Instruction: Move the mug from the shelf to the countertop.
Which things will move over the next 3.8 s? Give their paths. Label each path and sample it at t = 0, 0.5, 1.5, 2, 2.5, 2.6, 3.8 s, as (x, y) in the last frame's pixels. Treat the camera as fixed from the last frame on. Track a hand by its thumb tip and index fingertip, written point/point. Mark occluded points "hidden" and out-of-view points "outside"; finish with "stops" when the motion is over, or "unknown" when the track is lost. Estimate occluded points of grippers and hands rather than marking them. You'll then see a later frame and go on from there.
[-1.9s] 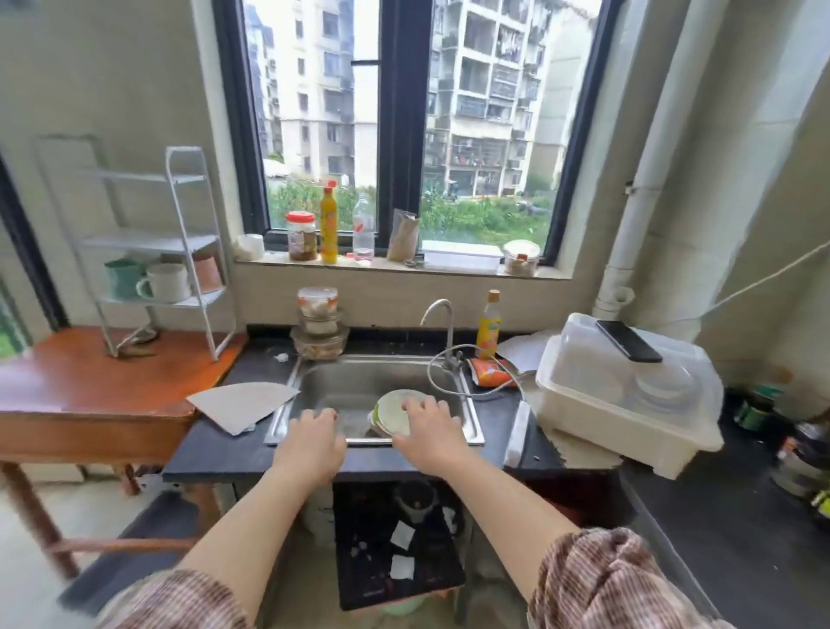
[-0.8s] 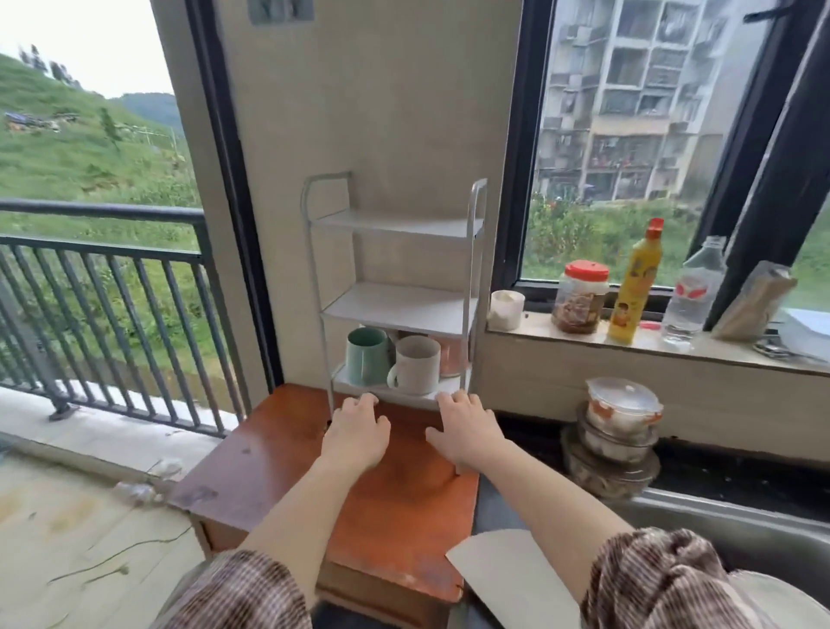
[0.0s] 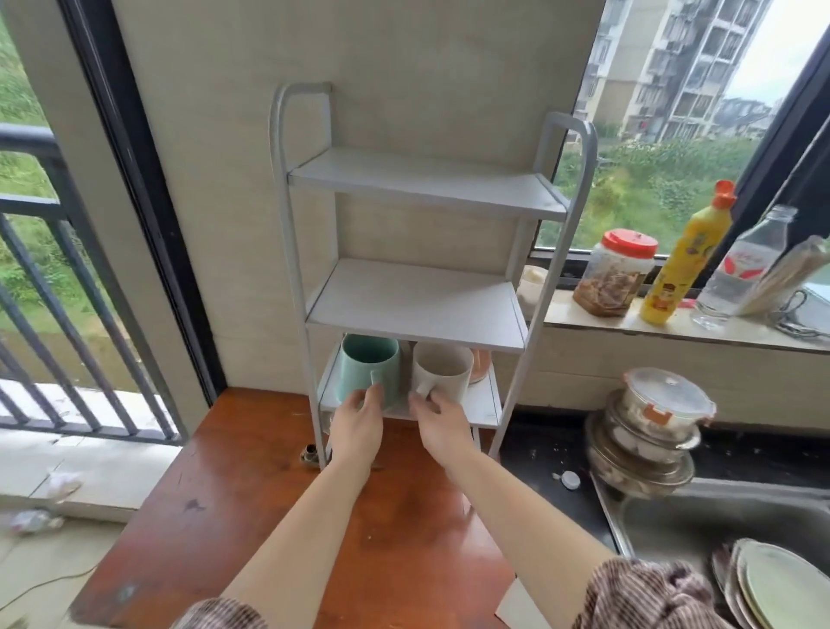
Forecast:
mint green mug: (370, 368) (369, 368) (583, 555) outside hidden hidden hidden
cream mug with colored print: (441, 372) (444, 377) (693, 590) outside hidden hidden hidden
left hand: (374, 382)/(374, 387) (374, 371)/(378, 392) (578, 557)/(578, 588) outside unknown
right hand: (414, 391)/(413, 392) (445, 388)/(436, 419) (761, 601)/outside unknown

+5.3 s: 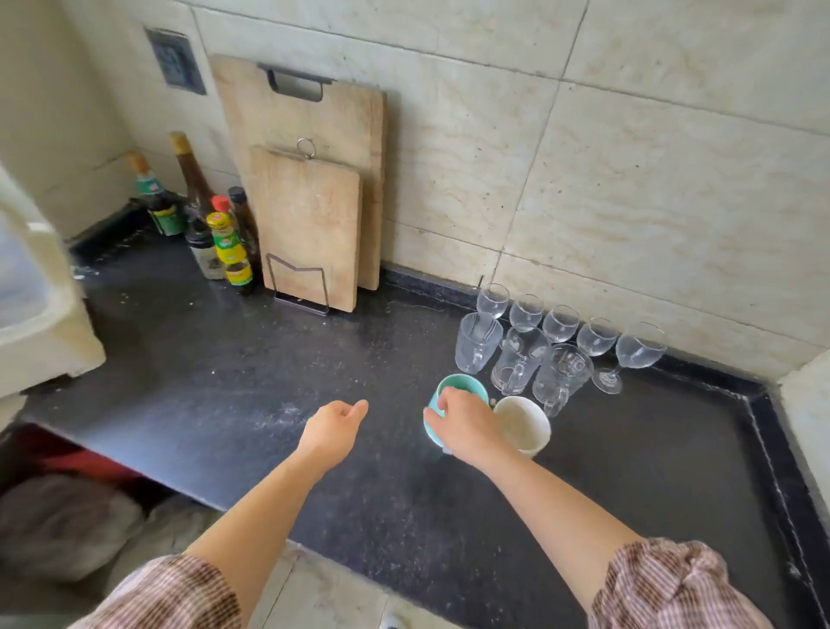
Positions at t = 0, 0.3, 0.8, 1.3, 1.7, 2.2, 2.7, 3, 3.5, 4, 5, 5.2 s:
left hand: (361, 399)/(344, 425) (186, 470)/(188, 483) outside unknown
right hand: (429, 407)/(441, 413) (243, 467)/(261, 442) outside unknown

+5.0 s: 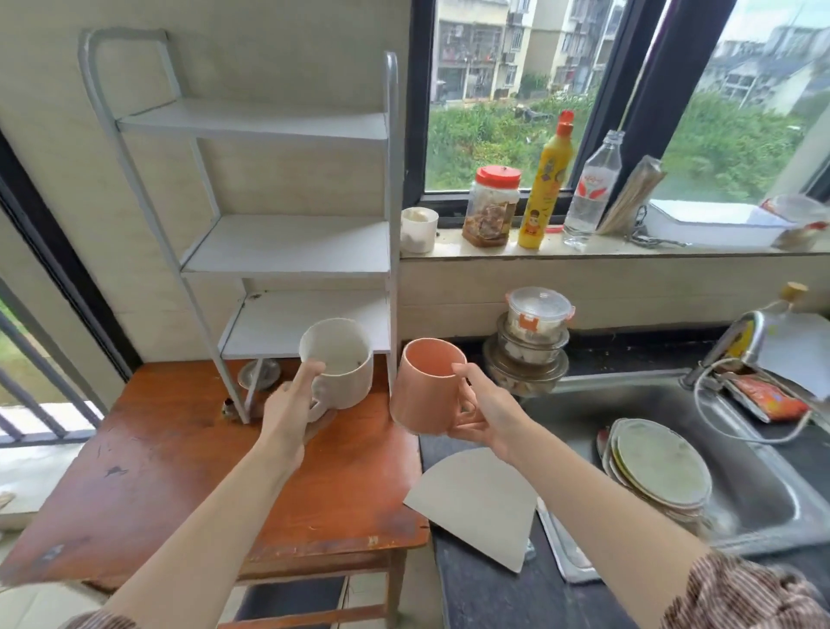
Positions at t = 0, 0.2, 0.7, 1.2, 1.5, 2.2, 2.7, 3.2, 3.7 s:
white mug with black print: (337, 363) (436, 412) (795, 606) outside outside hidden hidden hidden hidden
salmon pink mug: (429, 385) (522, 436) outside outside hidden hidden hidden hidden hidden
left hand: (326, 365)/(322, 373) (432, 416)/(427, 430) (813, 617)/(774, 595) outside outside unknown
right hand: (451, 369)/(449, 390) (551, 425)/(539, 444) outside outside unknown

